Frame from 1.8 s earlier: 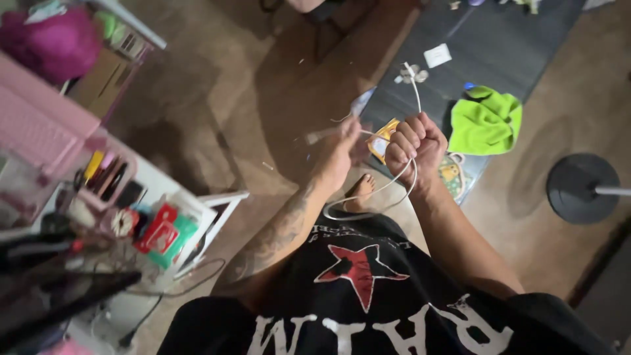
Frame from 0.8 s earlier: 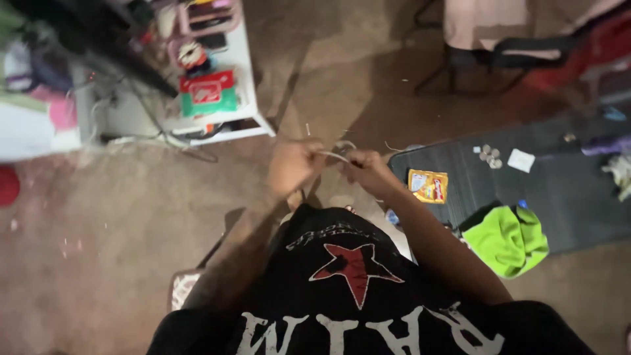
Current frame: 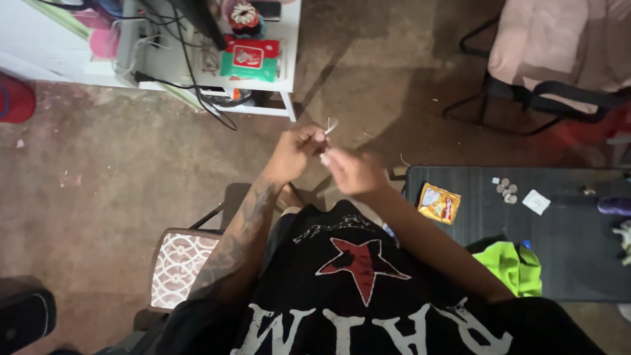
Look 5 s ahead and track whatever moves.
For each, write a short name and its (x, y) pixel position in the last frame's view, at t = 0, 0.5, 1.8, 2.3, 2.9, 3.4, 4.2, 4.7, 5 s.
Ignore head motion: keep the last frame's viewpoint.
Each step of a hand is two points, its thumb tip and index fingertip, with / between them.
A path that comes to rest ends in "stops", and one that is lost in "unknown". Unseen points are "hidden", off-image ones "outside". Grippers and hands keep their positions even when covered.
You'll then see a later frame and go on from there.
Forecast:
white charging cable: (328, 130) (343, 149) (333, 117) (342, 136) (354, 162) (353, 157) (306, 148) (205, 113) (125, 98)
left hand: (321, 136)/(326, 141) (328, 133)/(332, 145) (299, 108)/(311, 113) (352, 147)/(358, 156) (344, 136)/(348, 152) (343, 136)/(346, 137) (295, 131)/(298, 129) (207, 125)/(215, 128) (129, 110)/(139, 115)
right hand: (324, 161)/(326, 161) (353, 145)/(354, 145) (377, 137)/(371, 137) (351, 167)/(357, 163) (358, 158)/(352, 154) (363, 156)/(364, 139) (331, 143)/(319, 145) (232, 111)/(231, 118) (167, 108)/(169, 120)

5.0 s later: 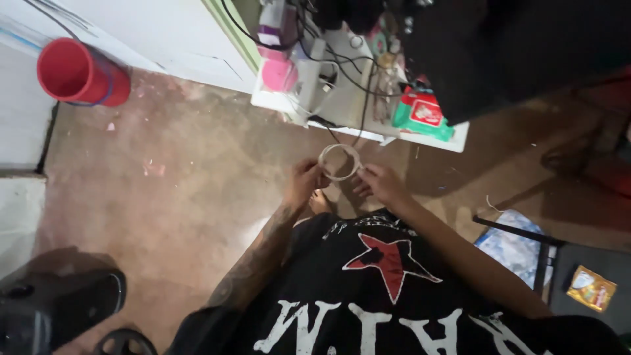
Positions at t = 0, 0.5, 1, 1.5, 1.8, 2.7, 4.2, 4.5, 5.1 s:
white charging cable: (339, 162) (267, 128) (262, 99) (288, 88) (285, 83) (279, 72) stops
left hand: (321, 164)/(326, 168) (242, 125)/(247, 123) (232, 83)/(239, 88) (261, 72)/(264, 77) (256, 72)/(256, 62) (433, 228)/(454, 219) outside outside outside
right hand: (362, 169)/(355, 177) (285, 125)/(279, 131) (268, 94)/(287, 79) (273, 99)/(290, 79) (264, 97)/(276, 76) (442, 254)/(464, 254) outside outside outside

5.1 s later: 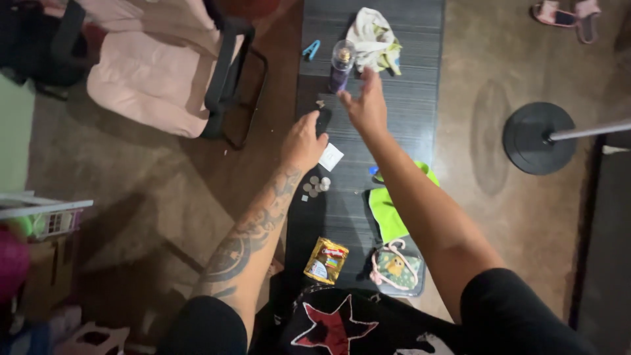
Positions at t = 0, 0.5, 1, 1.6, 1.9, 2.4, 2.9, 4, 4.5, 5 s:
purple spray bottle: (341, 66) (340, 67) (359, 108) (288, 148) (211, 239) outside outside outside outside outside
left hand: (326, 135)/(316, 111) (331, 125)/(323, 104) (327, 118)/(329, 116) (256, 198)/(253, 193) (172, 297)/(173, 298) outside outside outside outside outside
right hand: (339, 94)/(365, 67) (329, 76)/(345, 62) (342, 115)/(357, 102) (256, 190)/(260, 170) (181, 306)/(170, 290) outside outside outside outside outside

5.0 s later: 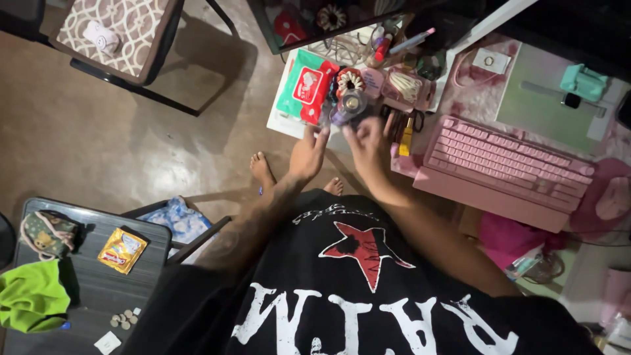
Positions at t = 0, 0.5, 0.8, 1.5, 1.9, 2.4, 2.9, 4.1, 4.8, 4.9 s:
left hand: (326, 131)/(318, 129) (340, 136)/(339, 134) (333, 146)/(337, 148) (361, 147)/(366, 144) (388, 148)/(390, 143) (369, 91)/(367, 78) (300, 136)/(291, 114) (191, 351)/(160, 352) (117, 353)/outside (109, 352)/(107, 354)
right hand: (342, 131)/(364, 125) (337, 155)/(342, 150) (363, 132)/(365, 131) (383, 114)/(387, 109) (392, 68)/(398, 65) (395, 43)/(404, 35) (353, 151)/(353, 147) (178, 325)/(169, 315) (108, 275)/(94, 272) (106, 268)/(80, 265)

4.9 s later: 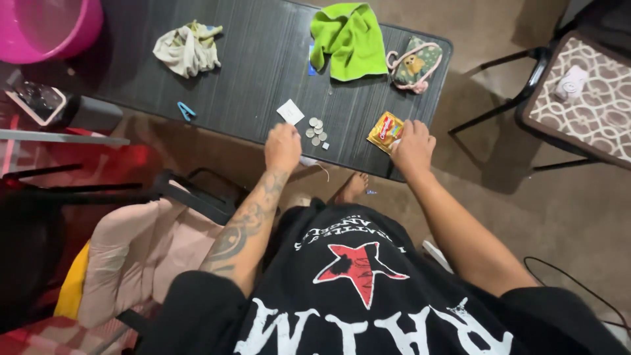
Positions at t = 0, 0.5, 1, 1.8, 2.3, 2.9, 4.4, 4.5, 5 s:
yellow sachet: (386, 132) (369, 138) (334, 102) (364, 131) (395, 159) (463, 173) (582, 110) (588, 105) (592, 106)
small white packet: (290, 111) (299, 114) (325, 102) (356, 127) (394, 164) (462, 177) (584, 108) (591, 105) (592, 106)
small blue wrapper: (312, 68) (312, 68) (312, 68) (304, 73) (391, 163) (458, 187) (588, 116) stops
left hand: (300, 138)/(297, 135) (292, 112)/(287, 105) (320, 95)/(314, 98) (303, 60)/(298, 62) (396, 155)/(389, 156) (464, 170)/(457, 168) (620, 88)/(609, 80) (619, 84)/(609, 75) (494, 33)/(487, 10)
right hand: (396, 143)/(407, 124) (382, 131)/(385, 125) (324, 93)/(328, 90) (360, 122)/(366, 117) (399, 159)/(403, 155) (483, 180)/(487, 173) (616, 108)/(619, 114) (606, 103)/(609, 105) (500, 43)/(499, 41)

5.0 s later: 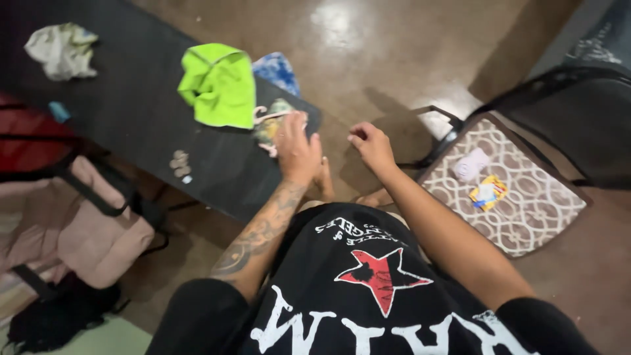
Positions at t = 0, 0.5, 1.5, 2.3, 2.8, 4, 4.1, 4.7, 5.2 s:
green patterned pouch: (274, 125) (284, 123) (335, 151) (428, 225) (476, 277) (498, 205) (502, 201) (507, 221) (495, 296)
pink knotted cord: (268, 118) (288, 121) (344, 134) (452, 224) (505, 292) (544, 260) (560, 270) (574, 280) (586, 289)
left hand: (319, 139)/(310, 117) (275, 138)/(266, 123) (303, 137)/(307, 132) (407, 212)/(406, 211) (473, 270)/(476, 270) (523, 201)/(524, 204) (527, 196)/(533, 197) (540, 218)/(538, 220) (521, 300)/(518, 294)
right hand: (351, 137)/(355, 133) (292, 132)/(300, 118) (348, 153)/(342, 138) (444, 257)/(459, 240) (509, 329)/(533, 319) (594, 300)/(586, 302) (607, 301)/(600, 303) (572, 252)/(571, 243) (513, 326)/(506, 318)

